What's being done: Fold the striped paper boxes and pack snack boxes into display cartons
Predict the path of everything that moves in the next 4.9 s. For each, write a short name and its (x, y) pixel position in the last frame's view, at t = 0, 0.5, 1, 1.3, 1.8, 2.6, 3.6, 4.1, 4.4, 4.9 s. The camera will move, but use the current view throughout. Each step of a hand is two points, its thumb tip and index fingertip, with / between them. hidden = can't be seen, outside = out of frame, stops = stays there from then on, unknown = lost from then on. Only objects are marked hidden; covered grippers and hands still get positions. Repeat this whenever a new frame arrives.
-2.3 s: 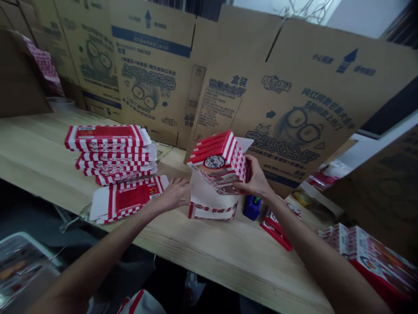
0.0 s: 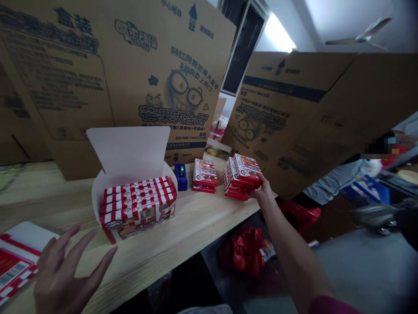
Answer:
bunch of striped snack boxes: hidden (244, 169) (245, 171) (249, 170) (230, 188) (145, 267) (145, 254) (140, 260) (136, 264) (128, 271)
left hand: (111, 247)/(94, 229) (108, 260)/(96, 245) (145, 263)/(144, 255) (162, 260)/(162, 251) (180, 242)/(174, 219) (131, 306)/(83, 258) (136, 290)/(104, 252) (133, 294)/(102, 253) (134, 293)/(103, 252) (132, 301)/(95, 257)

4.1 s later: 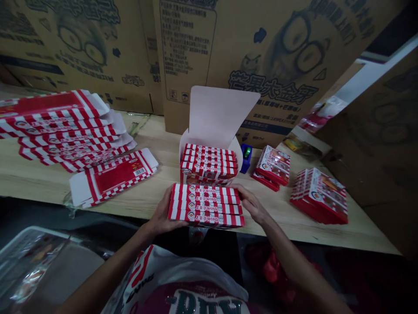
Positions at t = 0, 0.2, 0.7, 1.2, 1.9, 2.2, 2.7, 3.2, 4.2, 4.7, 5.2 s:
bunch of striped snack boxes: (206, 205) (202, 204) (198, 206) (200, 210) (219, 124) (220, 132) (218, 132) (215, 132) (212, 131) (214, 134) (209, 134)
right hand: (242, 199)/(227, 189) (221, 229)/(215, 187) (217, 222)/(209, 192) (223, 236)/(212, 190) (237, 133)/(229, 99) (229, 131)/(218, 111) (227, 130)/(213, 114) (227, 133)/(218, 112) (227, 140)/(215, 116) (229, 142)/(220, 121) (221, 146)/(213, 113)

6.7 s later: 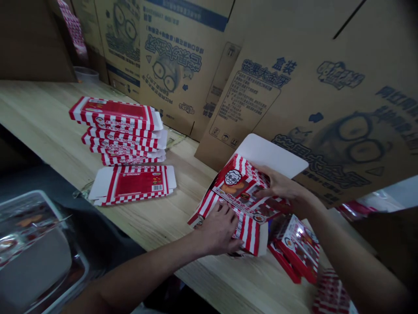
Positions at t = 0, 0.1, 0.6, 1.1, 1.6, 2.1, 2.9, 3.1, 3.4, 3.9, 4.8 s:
left hand: (245, 242)/(235, 219) (244, 242)/(235, 219) (243, 242)/(235, 220) (244, 244)/(235, 222) (244, 261)/(239, 216) (238, 252)/(236, 217) (234, 253)/(236, 217) (234, 251)/(237, 218) (238, 252)/(238, 220) stops

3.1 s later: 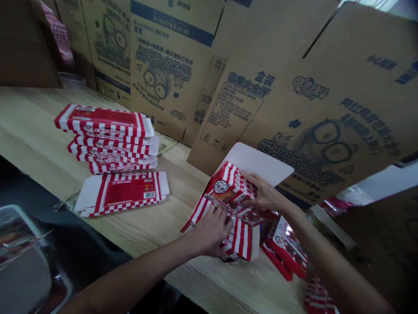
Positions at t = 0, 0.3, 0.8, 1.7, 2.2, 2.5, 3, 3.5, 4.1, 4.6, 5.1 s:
left hand: (228, 254)/(230, 221) (232, 255)/(231, 223) (233, 256)/(231, 225) (232, 258)/(234, 225) (233, 260)/(233, 226) (232, 260)/(233, 227) (230, 260)/(233, 226) (229, 261)/(234, 225) (226, 264)/(234, 228) stops
right hand: (243, 203)/(239, 172) (246, 203)/(240, 173) (250, 200)/(240, 173) (247, 204)/(239, 175) (252, 202)/(240, 174) (249, 201)/(237, 174) (243, 205)/(237, 176) (240, 204)/(234, 176) (240, 205)/(237, 178) (242, 211)/(238, 182) (224, 199)/(225, 181)

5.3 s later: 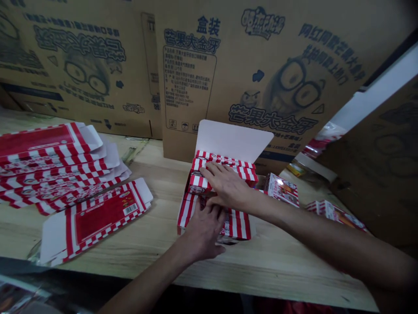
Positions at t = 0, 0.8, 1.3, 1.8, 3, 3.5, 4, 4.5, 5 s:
left hand: (226, 249)/(227, 210) (223, 249)/(225, 209) (234, 244)/(229, 199) (236, 243)/(229, 197) (237, 245)/(231, 200) (238, 244)/(228, 203) (238, 243)/(225, 207) (242, 251)/(227, 212) (214, 175)/(210, 169)
right hand: (209, 194)/(200, 173) (222, 184)/(211, 178) (223, 186)/(212, 178) (219, 183)/(205, 170) (226, 186)/(215, 177) (228, 188)/(219, 178) (225, 184)/(212, 162) (210, 195)/(204, 173) (217, 177)/(221, 173)

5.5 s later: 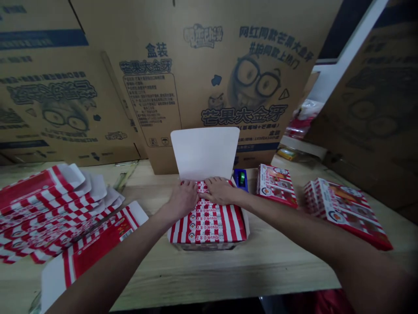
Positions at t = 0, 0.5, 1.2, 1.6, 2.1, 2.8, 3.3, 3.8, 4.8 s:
striped display carton with lid: (208, 209) (208, 209) (208, 209) (208, 209) (209, 212) (209, 222) stops
left hand: (200, 192)/(196, 190) (191, 197)/(188, 182) (203, 205)/(194, 187) (203, 203)/(198, 187) (182, 189)/(171, 175) (182, 198)/(188, 189) (201, 247)/(201, 215) (202, 246)/(202, 218) (198, 246)/(194, 221)
right hand: (199, 194)/(205, 185) (226, 191)/(228, 177) (213, 204)/(218, 182) (217, 197)/(216, 183) (233, 191)/(233, 169) (229, 198)/(223, 190) (225, 240)/(217, 210) (222, 245)/(216, 215) (235, 239)/(224, 225)

